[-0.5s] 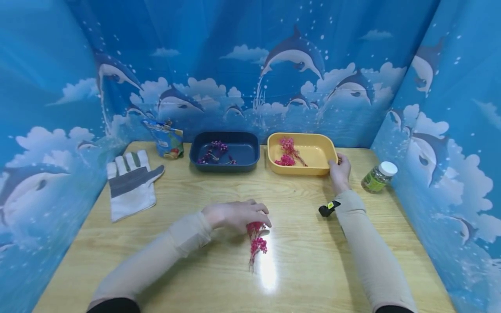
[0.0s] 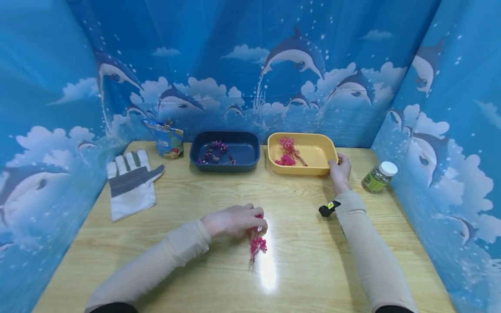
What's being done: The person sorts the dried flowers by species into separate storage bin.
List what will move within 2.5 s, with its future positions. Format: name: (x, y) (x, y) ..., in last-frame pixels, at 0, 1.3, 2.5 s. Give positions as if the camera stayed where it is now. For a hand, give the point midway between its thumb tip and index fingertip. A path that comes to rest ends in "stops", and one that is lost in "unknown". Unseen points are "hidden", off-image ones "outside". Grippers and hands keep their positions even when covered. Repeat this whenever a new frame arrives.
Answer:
pink dried flower sprig: (257, 239) (289, 162) (300, 143)
left hand: (253, 230) (283, 162) (296, 147)

